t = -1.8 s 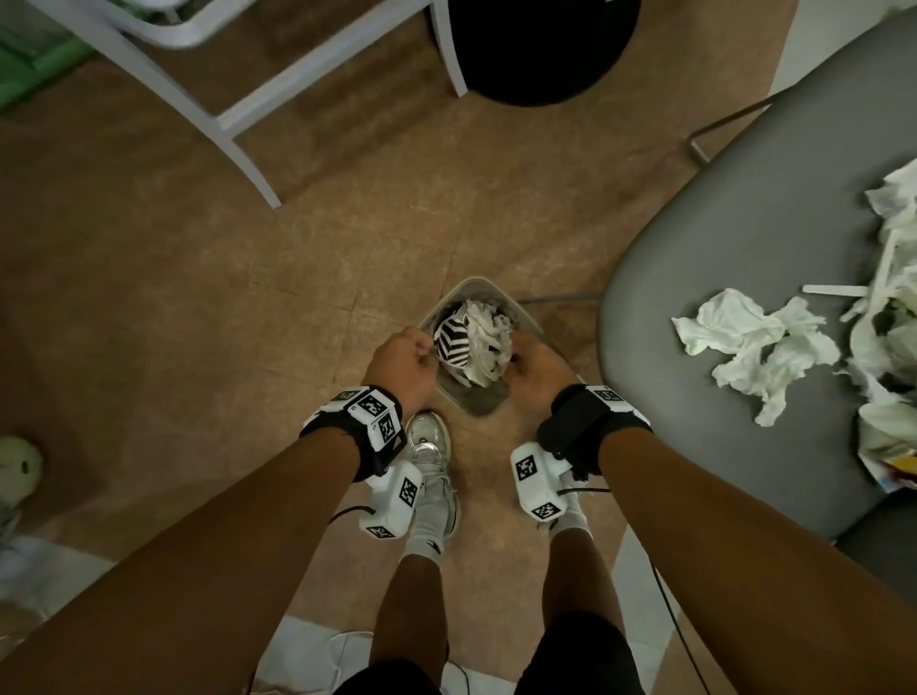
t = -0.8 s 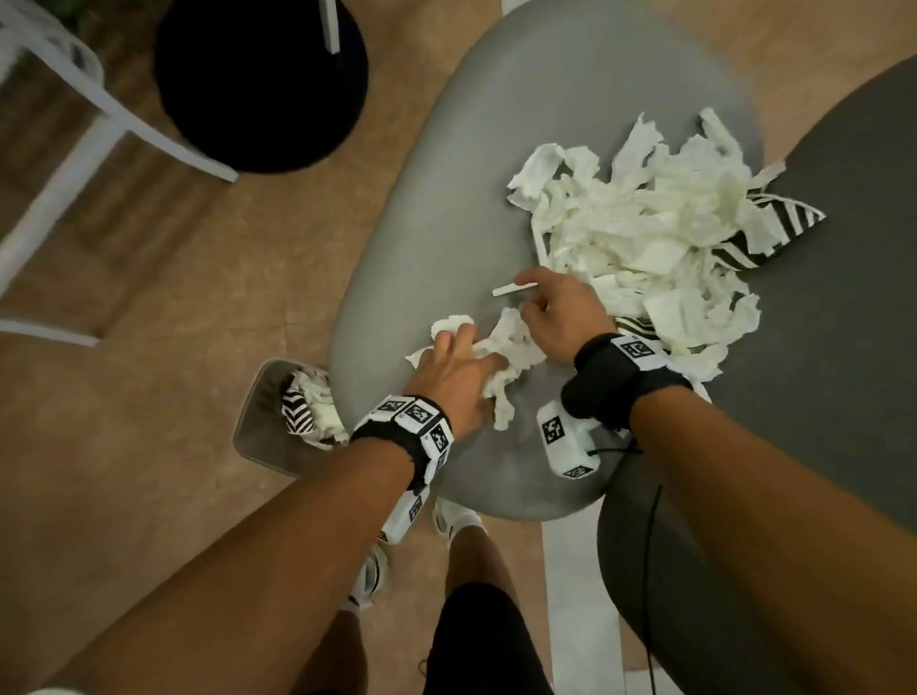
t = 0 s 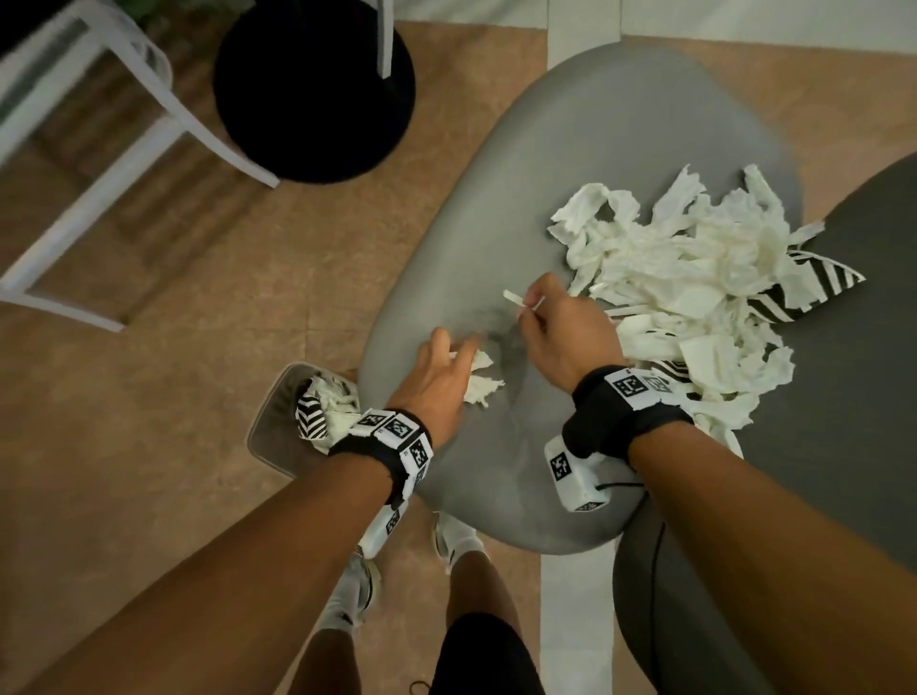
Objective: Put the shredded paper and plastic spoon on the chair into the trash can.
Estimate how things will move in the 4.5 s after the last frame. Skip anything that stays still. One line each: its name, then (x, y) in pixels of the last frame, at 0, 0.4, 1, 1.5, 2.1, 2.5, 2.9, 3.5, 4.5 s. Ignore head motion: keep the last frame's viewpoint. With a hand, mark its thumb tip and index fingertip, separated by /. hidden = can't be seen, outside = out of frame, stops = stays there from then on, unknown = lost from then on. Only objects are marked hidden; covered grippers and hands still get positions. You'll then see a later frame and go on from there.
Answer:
crumpled white tissue: (479, 377) (467, 399) (287, 425) (267, 438) hidden hidden hidden hidden hidden
white plastic spoon: (521, 302) (476, 325) (315, 379) hidden hidden hidden hidden hidden hidden
white plastic spoon: hidden hidden (535, 351) (535, 351) (535, 351) (551, 357) (550, 377) (518, 366) (287, 379)
large white paper wad: hidden hidden hidden hidden hidden (645, 322) (648, 324) (645, 309) (423, 332)
left hand: (447, 398)/(476, 347) (426, 406)/(450, 379) (282, 439)/(262, 415) (212, 465)/(213, 439) (343, 366)/(358, 359) (527, 364)/(556, 335) (512, 354)/(537, 352) (485, 371)/(496, 366) (279, 402)/(273, 395)
right hand: (521, 310)/(529, 305) (471, 314)/(482, 316) (311, 367)/(324, 375) (287, 446)/(290, 430) (454, 374)/(440, 372) (630, 348)/(630, 329) (648, 345)/(642, 327) (642, 351)/(641, 328) (392, 343)/(399, 342)

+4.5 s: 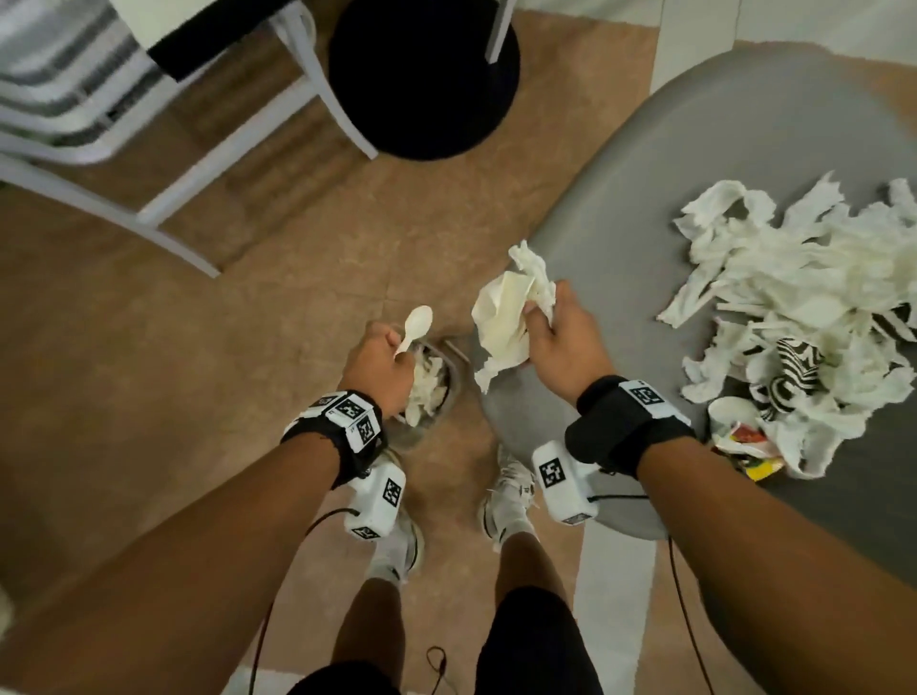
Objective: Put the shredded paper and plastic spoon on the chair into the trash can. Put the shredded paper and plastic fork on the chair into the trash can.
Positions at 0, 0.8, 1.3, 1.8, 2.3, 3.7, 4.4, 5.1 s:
large white paper wad: (510, 311) (422, 384) (422, 384) hidden hidden hidden hidden hidden
bunch of white paper strips: (716, 229) (716, 229) (716, 229) (716, 229) (689, 238) (626, 253) (567, 308) (479, 307)
flattened striped paper cup: outside outside outside outside outside (797, 227) (644, 251) (562, 284)
short white paper strip: hidden hidden hidden hidden hidden hidden (563, 385) (510, 360)
left hand: (405, 350)/(399, 343) (292, 418)/(291, 406) (414, 354)/(421, 356) (696, 308)/(699, 268) (693, 286)/(712, 283) (632, 277)/(623, 244) (557, 310)/(569, 310) (474, 309)/(468, 326)
right hand: (532, 306)/(535, 307) (389, 387)/(413, 365) (485, 344)/(474, 346) (781, 311)/(767, 311) (907, 296)/(916, 273) (799, 244)/(826, 259) (642, 272)/(668, 281) (562, 303)/(583, 313)

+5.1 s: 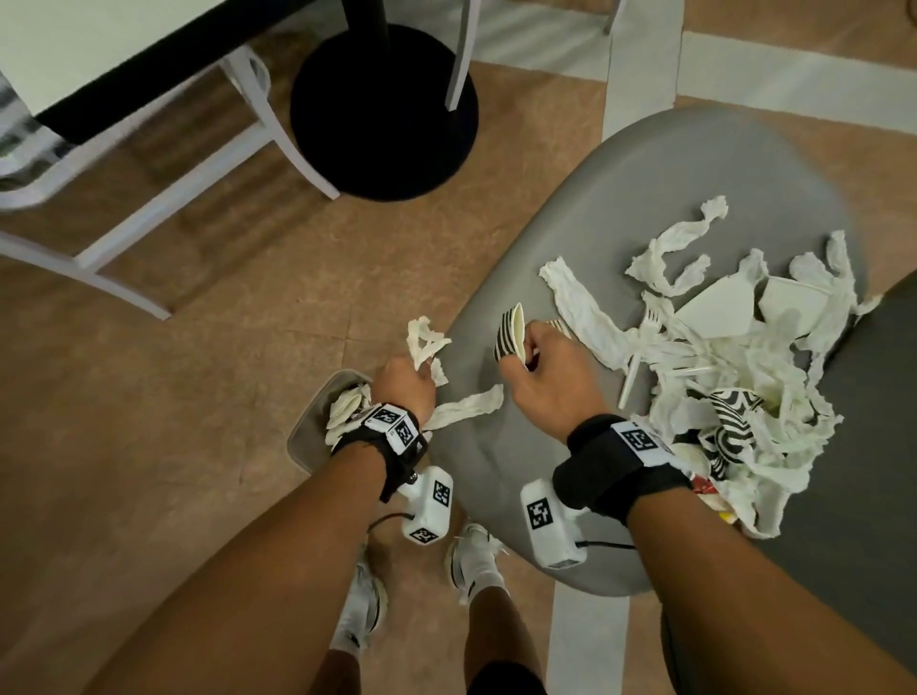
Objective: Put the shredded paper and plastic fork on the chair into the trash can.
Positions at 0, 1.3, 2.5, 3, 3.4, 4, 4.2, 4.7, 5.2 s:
small gray trash can: (335, 421) (335, 421) (246, 358) (242, 370) (367, 444) stops
bunch of white paper strips: (428, 358) (292, 435) (198, 382) (198, 382) (198, 382) (198, 382) (198, 382) hidden hidden
flattened striped paper cup: (512, 334) (253, 359) (253, 359) (253, 359) (253, 359) (253, 359) (253, 359) hidden hidden
short white paper strip: (467, 407) (366, 366) hidden (373, 330) (242, 369) hidden hidden hidden hidden
left hand: (425, 359)/(421, 375) (303, 453)/(304, 434) (201, 363)/(204, 349) (231, 399)/(183, 375) (257, 447)/(211, 423) (305, 477)/(281, 441) (274, 449)/(276, 423) (567, 378)/(578, 367) (716, 351)/(736, 324)
right hand: (508, 357)/(529, 367) (350, 442)/(354, 423) (401, 354)/(402, 337) (378, 319)/(386, 314) (240, 338)/(247, 348) (342, 442)/(348, 430) (338, 425)/(335, 424) (708, 443)/(692, 433) (737, 434)/(760, 398)

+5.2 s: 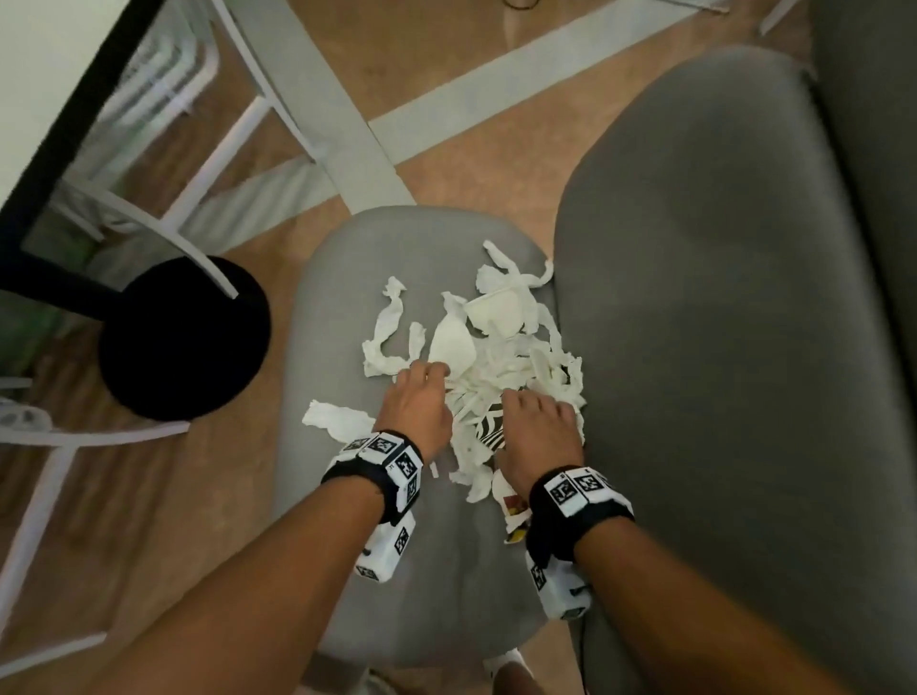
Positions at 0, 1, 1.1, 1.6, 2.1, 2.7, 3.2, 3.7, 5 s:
flattened white paper cup: (451, 344) (438, 354) (424, 362) (301, 508) (239, 660) (314, 613) stops
flattened striped paper cup: (491, 427) (473, 417) (461, 419) (304, 561) (231, 689) outside hidden hidden hidden
flattened white paper cup: (496, 312) (496, 312) (496, 312) (496, 312) (496, 312) (496, 312) (496, 312) (496, 312) (426, 386)
white plastic fork: (368, 485) (368, 485) (368, 485) (368, 485) (368, 485) (368, 485) (368, 485) (354, 422) (404, 418)
wide white paper strip: (338, 420) (338, 420) (338, 420) (338, 420) (338, 420) (338, 420) (338, 420) (363, 399) (394, 439)
left hand: (437, 406)/(445, 371) (413, 382)/(430, 379) (393, 399)/(412, 394) (244, 587)/(226, 558) outside outside/(206, 671) (357, 501)/(345, 479) (361, 453)/(346, 435) (400, 451)/(392, 470)
right hand: (506, 447)/(505, 406) (483, 420)/(479, 410) (473, 429)/(465, 417) (305, 562)/(307, 543) outside/(248, 651) (261, 647)/(254, 644) (408, 476)/(404, 472) (483, 362)/(479, 340) (424, 377)/(444, 379)

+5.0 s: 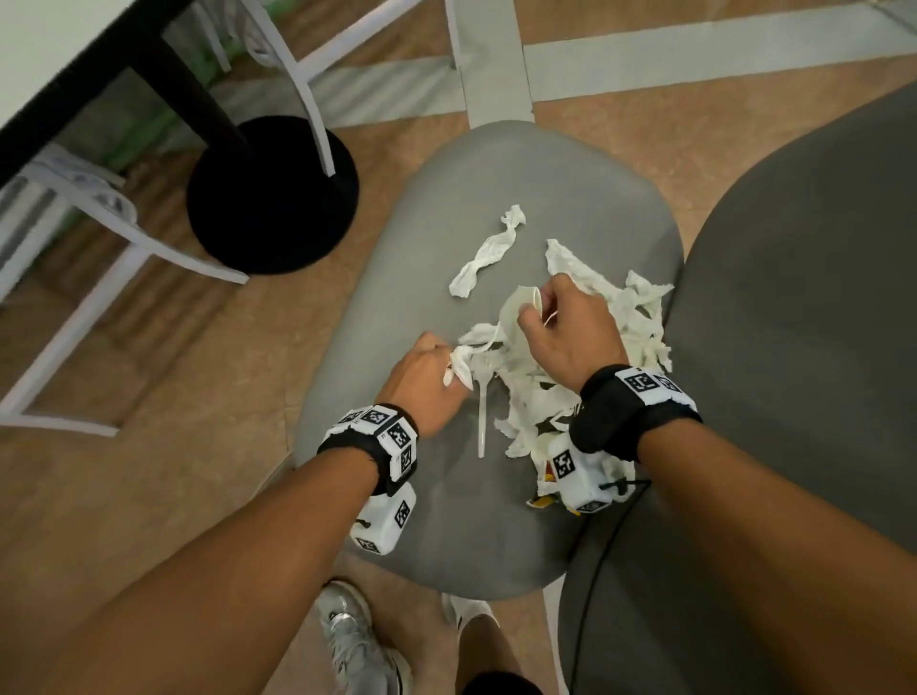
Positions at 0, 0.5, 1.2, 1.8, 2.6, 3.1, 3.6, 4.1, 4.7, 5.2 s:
flattened white paper cup: (521, 318) (321, 439) (240, 545) (257, 534) hidden hidden hidden hidden hidden hidden
white plastic fork: (484, 341) (283, 444) (187, 544) hidden hidden hidden hidden hidden hidden hidden
wide white paper strip: (464, 358) (278, 477) (194, 569) (238, 529) hidden hidden hidden hidden hidden hidden
twisted white paper strips: (487, 251) (487, 251) (487, 251) (487, 251) (491, 251) (496, 303) (505, 317) (457, 330) (355, 443) (348, 422)
torn white tissue piece: hidden hidden hidden hidden hidden hidden hidden hidden (397, 315) (378, 373)
pile of shredded white paper: (573, 365) (573, 365) (573, 365) (573, 365) (573, 365) (557, 358) (555, 363) (509, 375) (550, 371) (550, 371)
left hand: (468, 372)/(453, 387) (281, 485)/(284, 490) (192, 578)/(194, 564) (214, 532)/(224, 514) (491, 327)/(499, 293) (483, 325)/(493, 331) (519, 358)/(539, 321) (433, 350)/(444, 337) (310, 439)/(311, 431) (317, 455)/(296, 441)
right hand: (528, 306)/(546, 317) (318, 420)/(340, 423) (232, 556)/(245, 512) (268, 496)/(282, 490) (588, 332)/(625, 299) (603, 346)/(597, 296) (569, 322)/(566, 309) (474, 346)/(489, 305) (406, 372)/(413, 345) (385, 383)/(395, 380)

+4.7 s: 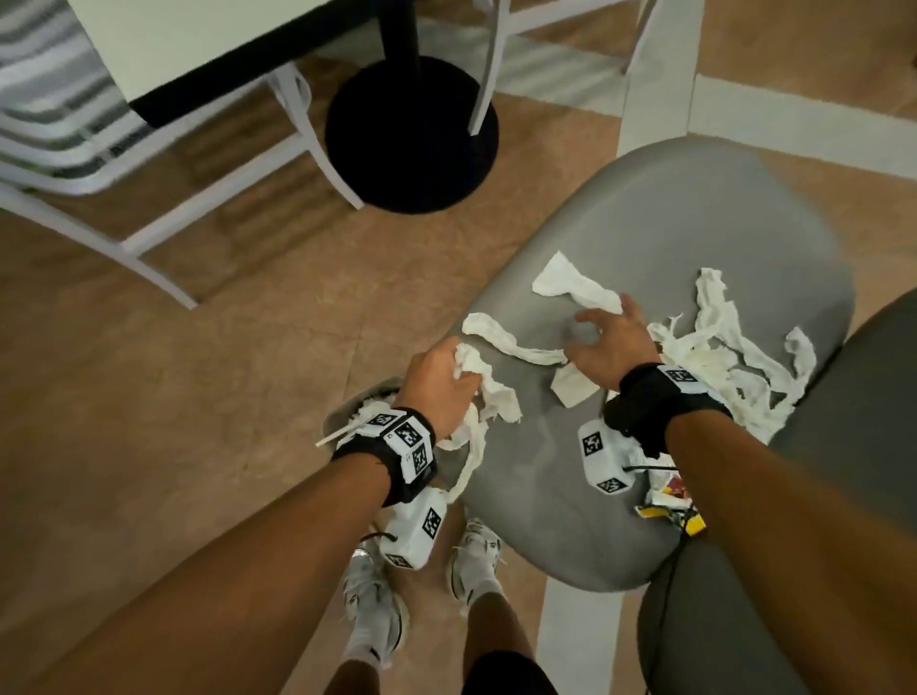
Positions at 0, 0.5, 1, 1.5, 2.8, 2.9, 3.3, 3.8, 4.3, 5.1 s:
twisted white paper strips: (484, 394) (478, 372) (413, 413) (368, 422) hidden hidden hidden hidden hidden hidden
torn white tissue piece: (576, 287) (542, 335) (459, 381) (350, 432) hidden hidden hidden hidden hidden hidden
curved white paper strip: (509, 341) (509, 341) (509, 341) (509, 341) (509, 341) (515, 346) (572, 354) hidden hidden hidden
pile of shredded white paper: (724, 373) (724, 373) (724, 373) (724, 373) (724, 373) (724, 373) (724, 373) (699, 383) (709, 380) (592, 414)
left hand: (472, 374)/(473, 368) (463, 391)/(439, 372) (377, 428)/(383, 406) (340, 454)/(357, 439) (439, 365)/(455, 344) (480, 364)/(503, 332) (575, 384)/(570, 389) (639, 409)/(646, 399) (646, 393)/(676, 368) (555, 394)/(569, 398)
right hand: (568, 344)/(575, 321) (548, 347)/(556, 347) (458, 388)/(464, 394) (360, 434)/(366, 439) (477, 405)/(465, 394) (543, 383)/(528, 373) (731, 384)/(728, 368) (725, 395)/(773, 355) (732, 378)/(743, 387) (565, 435)/(597, 378)

